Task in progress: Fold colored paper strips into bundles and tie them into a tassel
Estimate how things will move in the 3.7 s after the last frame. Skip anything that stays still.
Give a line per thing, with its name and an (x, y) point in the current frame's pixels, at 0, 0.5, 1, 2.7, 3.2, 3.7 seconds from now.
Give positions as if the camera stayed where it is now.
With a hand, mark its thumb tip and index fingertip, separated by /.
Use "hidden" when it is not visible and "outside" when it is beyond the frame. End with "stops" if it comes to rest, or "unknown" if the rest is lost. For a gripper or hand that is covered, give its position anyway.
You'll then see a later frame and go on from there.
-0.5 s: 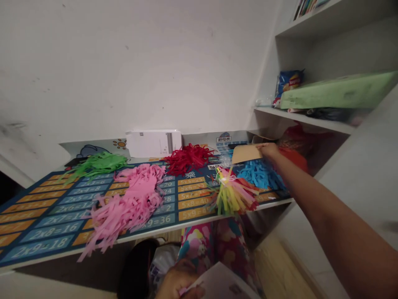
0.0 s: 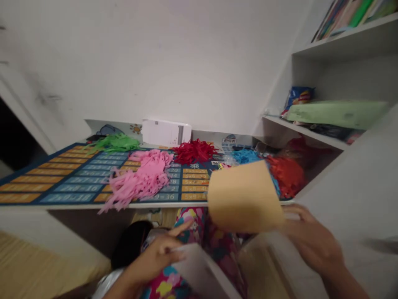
white tassel garland package: (204, 276) outside (201, 272) (194, 242) (206, 227) (208, 224)
tan sticker sheet: (245, 198) (215, 232) (195, 238) (192, 203) (198, 204) (200, 204)
left hand: (190, 254)/(179, 268) (169, 274)/(172, 277) (163, 262)/(160, 272) (173, 229)/(167, 244) (183, 227)/(182, 239) (187, 227)/(187, 239)
right hand: (286, 229)/(271, 228) (254, 255)/(245, 255) (223, 232)/(216, 208) (205, 227)/(205, 229) (189, 229)/(188, 232) (190, 227)/(190, 231)

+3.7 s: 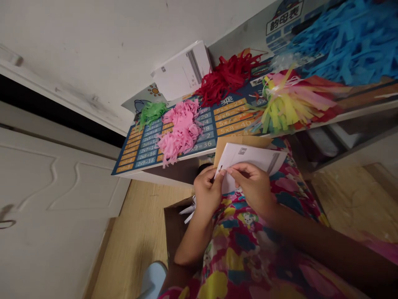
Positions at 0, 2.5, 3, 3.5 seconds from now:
white tassel garland package: (250, 162) (248, 193) (209, 166) (239, 118)
tan sticker sheet: (239, 141) (368, 5) stops
left hand: (224, 169)/(228, 178) (213, 174)/(209, 161) (156, 141)/(155, 143) (231, 147)/(234, 127)
right hand: (228, 168)/(230, 171) (231, 156)/(233, 149) (254, 161)/(244, 157) (241, 137)/(237, 136)

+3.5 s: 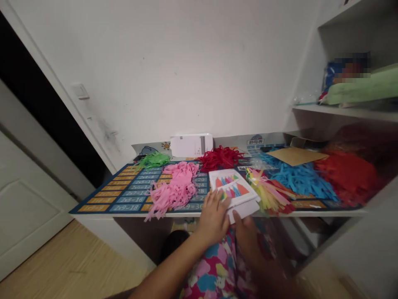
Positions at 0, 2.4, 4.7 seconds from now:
white tassel garland package: (233, 193) (228, 186) (240, 252)
multicolored paper tassel bundle: (269, 190) (247, 208) (236, 224)
left hand: (225, 216)/(229, 199) (230, 205)/(235, 192) (228, 249)/(226, 231)
right hand: (234, 209)/(230, 208) (246, 217)/(239, 199) (253, 257)/(250, 227)

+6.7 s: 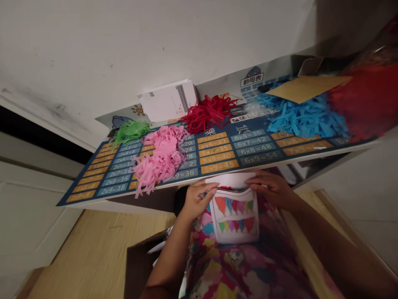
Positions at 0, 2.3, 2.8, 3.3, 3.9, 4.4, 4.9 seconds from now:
white tassel garland package: (234, 209) (230, 226) (230, 225) (236, 219) (246, 221) (245, 224) (247, 224)
left hand: (216, 189)/(220, 185) (220, 204)/(220, 191) (219, 200)/(223, 196) (232, 201)/(225, 184) (245, 203)/(240, 184) (249, 206)/(257, 193) (250, 211)/(260, 196)
right hand: (251, 185)/(244, 184) (225, 198)/(225, 197) (228, 202)/(224, 201) (247, 200)/(243, 189) (246, 205)/(249, 204) (242, 210)/(246, 205) (243, 212)/(247, 209)

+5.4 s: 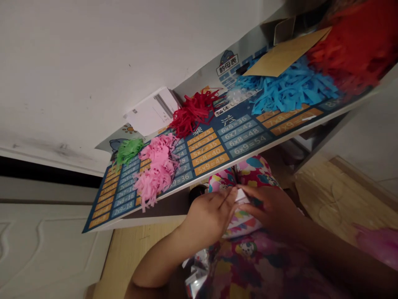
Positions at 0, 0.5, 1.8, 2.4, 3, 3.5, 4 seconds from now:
white tassel garland package: (242, 216) (234, 213) (224, 201) (211, 253) (224, 296) (224, 296) (230, 211)
tan sticker sheet: (285, 55) (285, 55) (280, 51) (266, 140) (237, 203) (241, 202) (245, 101)
left hand: (237, 209)/(238, 192) (220, 201)/(222, 192) (207, 187)/(205, 179) (199, 199)/(183, 169) (192, 201)/(204, 191) (195, 191)/(204, 186) (224, 174)/(222, 166)
right hand: (241, 203)/(235, 188) (249, 185)/(244, 182) (306, 1)/(307, 6) (318, 135)/(326, 127) (239, 166)/(235, 161) (292, 158)/(273, 99) (264, 61)/outside

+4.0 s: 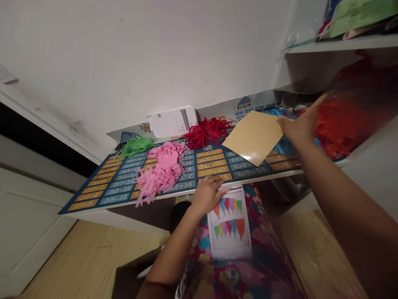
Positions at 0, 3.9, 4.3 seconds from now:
white tassel garland package: (229, 223) (240, 233) (239, 231)
left hand: (228, 190)/(226, 183) (229, 247)/(227, 234) (225, 242)/(226, 235)

